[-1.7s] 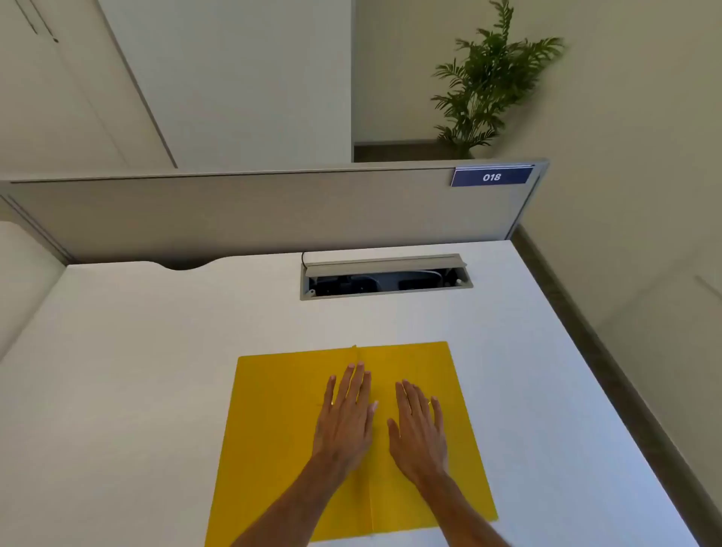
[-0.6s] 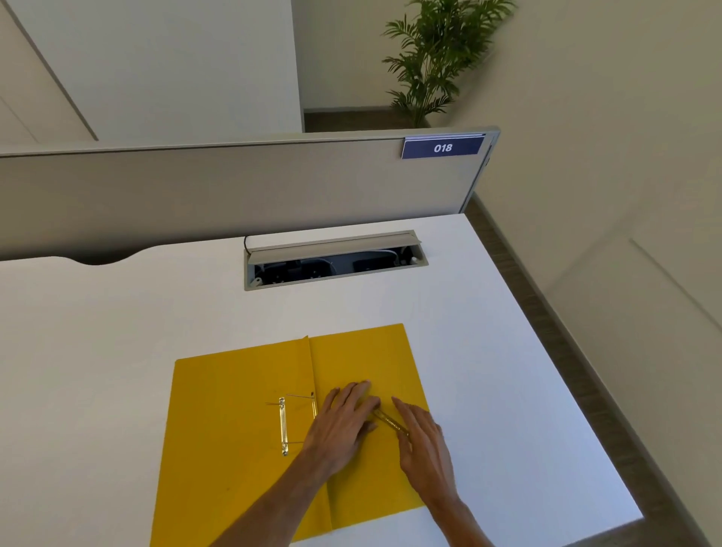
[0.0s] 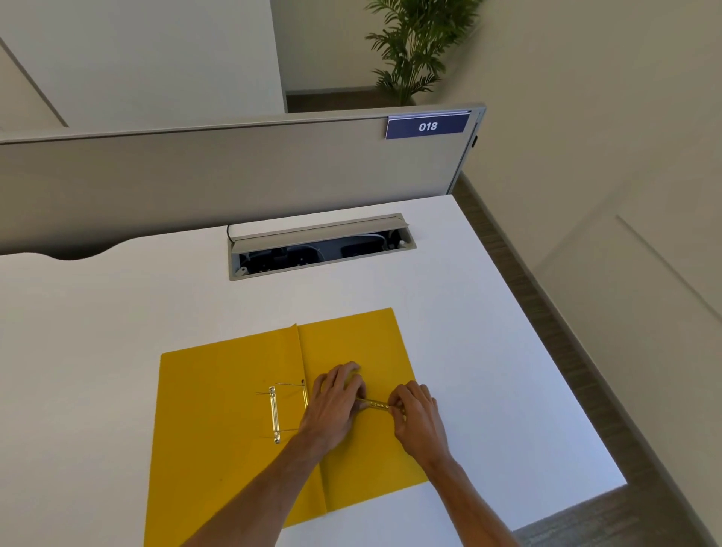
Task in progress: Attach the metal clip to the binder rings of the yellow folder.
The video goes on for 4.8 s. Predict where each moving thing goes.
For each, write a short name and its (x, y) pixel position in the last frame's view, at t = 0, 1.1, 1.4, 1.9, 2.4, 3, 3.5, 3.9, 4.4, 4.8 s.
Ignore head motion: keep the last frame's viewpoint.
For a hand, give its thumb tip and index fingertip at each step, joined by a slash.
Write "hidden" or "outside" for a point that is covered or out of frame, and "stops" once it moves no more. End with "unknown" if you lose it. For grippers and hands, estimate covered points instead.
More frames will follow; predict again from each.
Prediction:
gold metal clip bar: (377, 405) (285, 415) (302, 412) (314, 401) (319, 400) (312, 395) (309, 398) stops
left hand: (368, 400)/(364, 389) (256, 411)/(263, 396) (282, 436)/(295, 402) (311, 447)/(308, 407) (297, 390)/(286, 369) (302, 380)/(298, 362) (304, 385)/(301, 378) (304, 384)/(303, 375) (284, 401)/(278, 379) (293, 435)/(295, 418)
right hand: (395, 404)/(392, 405) (307, 415)/(305, 411) (320, 414)/(316, 413) (324, 406)/(324, 407) (321, 396)/(320, 401) (317, 394)/(314, 398) (312, 396)/(310, 401) (313, 396)/(312, 402) (313, 402)/(311, 404) (308, 405)/(309, 407)

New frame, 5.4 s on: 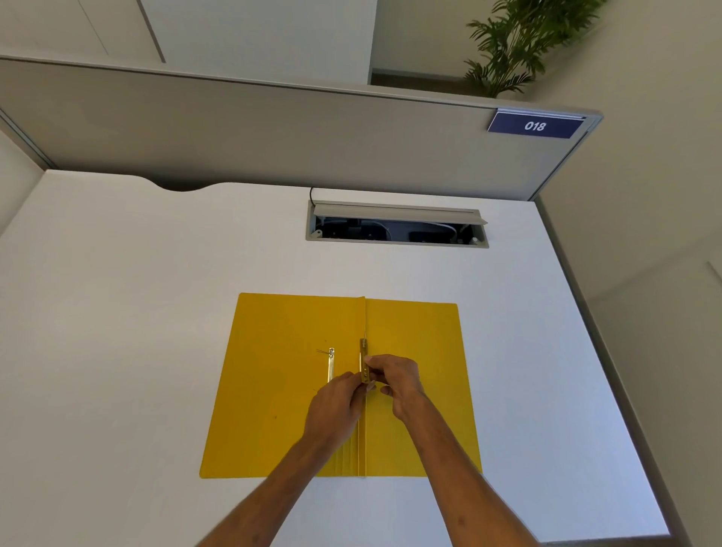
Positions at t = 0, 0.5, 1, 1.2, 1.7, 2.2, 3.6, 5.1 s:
gold metal clip bar: (365, 362) (367, 364) (366, 366) (364, 366) (364, 374) stops
left hand: (369, 380)/(371, 381) (363, 380)/(367, 384) (360, 383)/(364, 390) (360, 384)/(365, 387) (335, 384)/(344, 361) (351, 387)/(365, 366) (348, 391)/(365, 363) (344, 400)/(363, 364)
right hand: (366, 361)/(364, 364) (367, 364)/(367, 368) (365, 367)/(366, 370) (364, 367)/(366, 368) (364, 374)/(366, 375) (368, 379)/(374, 379) (362, 338)/(362, 337) (370, 334)/(371, 334)

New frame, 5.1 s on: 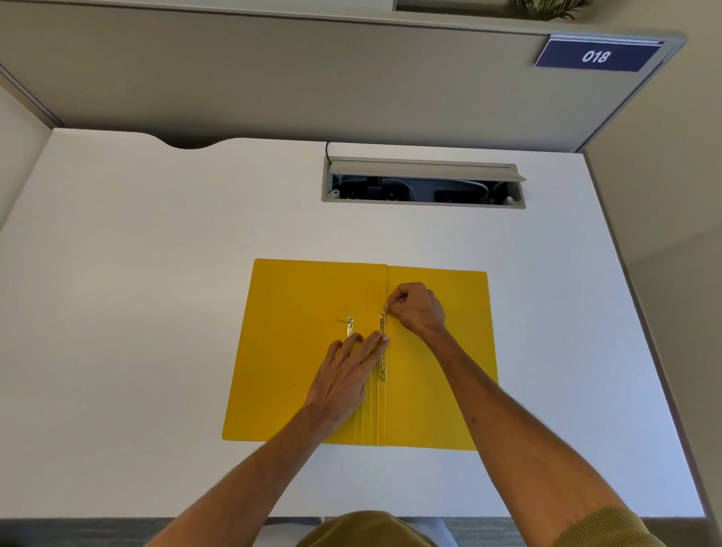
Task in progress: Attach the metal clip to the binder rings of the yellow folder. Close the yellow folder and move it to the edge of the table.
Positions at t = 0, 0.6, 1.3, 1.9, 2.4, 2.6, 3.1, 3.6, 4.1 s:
left hand: (362, 370)/(381, 334) (369, 368)/(382, 335) (370, 359)/(382, 336) (383, 363)/(382, 337) (379, 362)/(384, 337) (369, 359)/(382, 334) (366, 361)/(381, 333) (367, 365)/(376, 332) (263, 360)/(247, 331)
right hand: (390, 304)/(391, 304) (398, 305)/(399, 308) (395, 369)/(393, 367) (392, 384)/(384, 386) (400, 395)/(388, 387) (398, 394)/(390, 390) (383, 407)/(385, 393) (413, 390)/(407, 373) (309, 379)/(302, 350)

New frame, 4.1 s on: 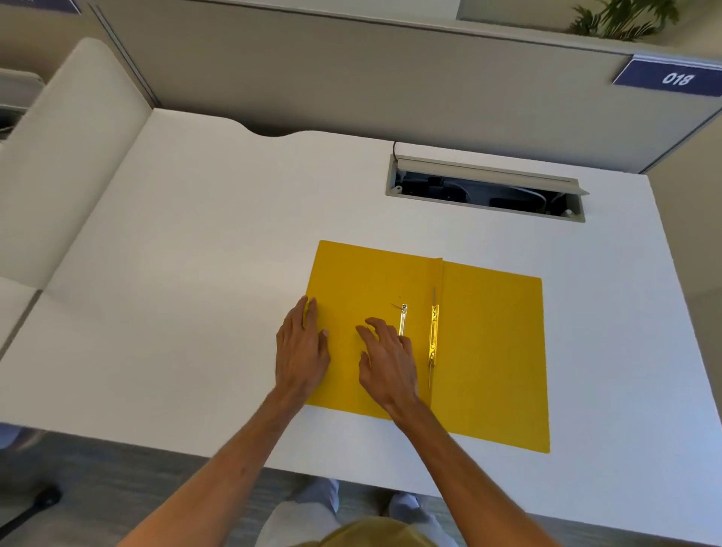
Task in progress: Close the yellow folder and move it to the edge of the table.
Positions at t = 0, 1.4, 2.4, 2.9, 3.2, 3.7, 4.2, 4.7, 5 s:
yellow folder: (424, 342) (508, 349) (500, 357) (496, 358) (498, 350) (409, 294) (330, 210) (320, 185) (322, 187)
left hand: (323, 332)/(310, 304) (501, 315)/(501, 294) (492, 379)/(489, 344) (455, 341)/(447, 322) (460, 346)/(446, 316) (353, 283)/(343, 264) (271, 200)/(264, 192) (272, 178)/(276, 173) (278, 181)/(279, 180)
right hand: (365, 355)/(361, 328) (549, 336)/(542, 347) (525, 390)/(526, 369) (522, 384)/(552, 361) (545, 367)/(583, 347) (460, 296)/(460, 289) (375, 210)/(387, 204) (361, 186)/(374, 179) (361, 188)/(375, 181)

